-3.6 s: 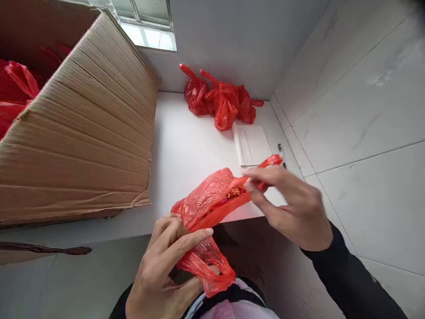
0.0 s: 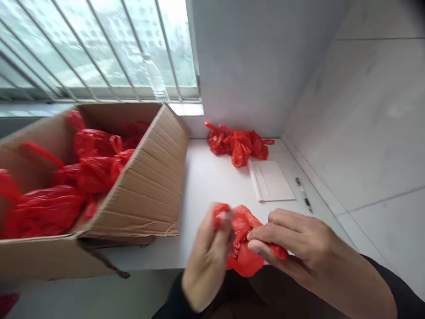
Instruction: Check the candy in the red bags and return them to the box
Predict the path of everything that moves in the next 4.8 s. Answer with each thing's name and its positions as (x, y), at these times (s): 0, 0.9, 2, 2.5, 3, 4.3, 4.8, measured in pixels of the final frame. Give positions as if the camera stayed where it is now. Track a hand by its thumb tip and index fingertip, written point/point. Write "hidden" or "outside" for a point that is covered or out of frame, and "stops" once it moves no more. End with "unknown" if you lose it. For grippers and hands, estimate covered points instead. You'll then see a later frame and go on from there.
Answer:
red plastic candy bag: (243, 241) (226, 255) (259, 242) (229, 260) (237, 245) hidden (46, 220)
left hand: (228, 220)/(235, 226) (253, 265)/(252, 263) (220, 236)/(233, 244) (250, 238)/(258, 262) (243, 260)/(249, 260) unknown
right hand: (260, 240)/(257, 242) (234, 247)/(223, 242) (319, 251)/(308, 249) (249, 236)/(235, 229) unknown

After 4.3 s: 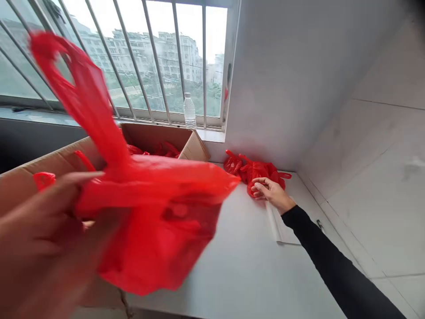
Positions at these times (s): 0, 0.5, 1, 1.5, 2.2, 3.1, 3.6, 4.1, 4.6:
red plastic candy bag: hidden (90, 223) (112, 217) stops
red plastic candy bag: (233, 165) (231, 171) (229, 180) (241, 273) (247, 274) (260, 293) (266, 292) (264, 296) (260, 310)

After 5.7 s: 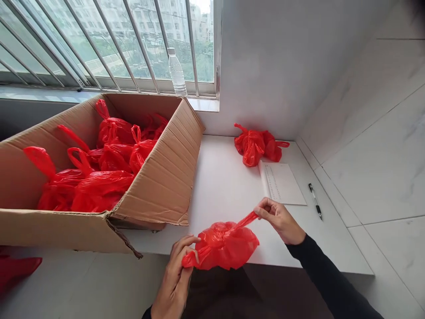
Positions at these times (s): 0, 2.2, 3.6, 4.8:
red plastic candy bag: (224, 245) (151, 166) stops
red plastic candy bag: hidden (101, 77) (247, 230) (245, 259)
left hand: (196, 260)/(206, 253) (54, 1)/(76, 34) (215, 225)/(221, 221) unknown
right hand: (255, 207)/(258, 213) (248, 184)/(244, 182) (292, 211)/(288, 214) (304, 233)/(297, 233)

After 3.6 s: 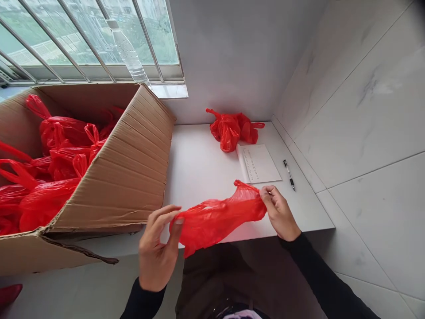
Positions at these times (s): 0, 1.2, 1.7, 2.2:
red plastic candy bag: (216, 220) (212, 249) (204, 247) (216, 231)
right hand: (258, 193)/(257, 196) (265, 213)/(260, 214) (269, 219)/(266, 210) (266, 215)/(265, 208)

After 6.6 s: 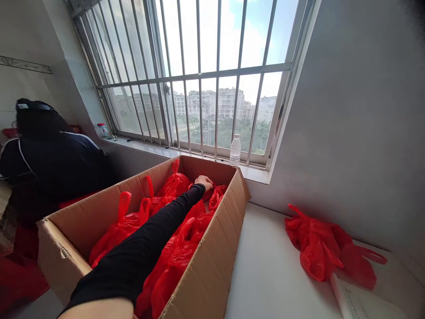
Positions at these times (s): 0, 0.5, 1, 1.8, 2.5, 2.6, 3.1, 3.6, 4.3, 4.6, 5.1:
red plastic candy bag: (214, 195) (224, 199) (291, 222) outside outside outside outside outside outside outside outside

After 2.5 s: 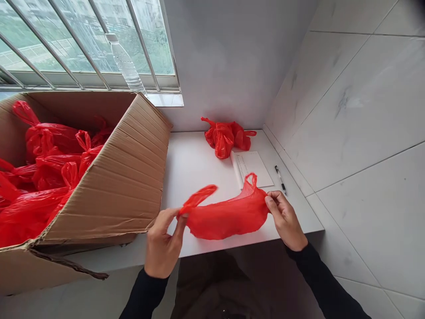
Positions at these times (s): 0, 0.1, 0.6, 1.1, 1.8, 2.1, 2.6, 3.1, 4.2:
red plastic candy bag: (224, 215) (224, 218) (218, 225) (220, 224) (217, 227) (215, 226) (217, 239) (211, 242) (210, 247)
left hand: (189, 217)/(194, 211) (184, 220)/(191, 208) (200, 255)/(204, 236) (184, 244)/(177, 231) (189, 255)/(187, 246) (190, 249)/(189, 242) (189, 236)/(182, 232) (196, 242)/(178, 221) (198, 243)/(186, 218)
right hand: (263, 200)/(261, 204) (263, 200)/(261, 201) (248, 210)/(249, 212) (261, 220)/(262, 219) (282, 237)/(284, 223) (241, 250)/(229, 249) (243, 230)/(234, 207) (228, 233)/(226, 229) (225, 225)/(227, 229)

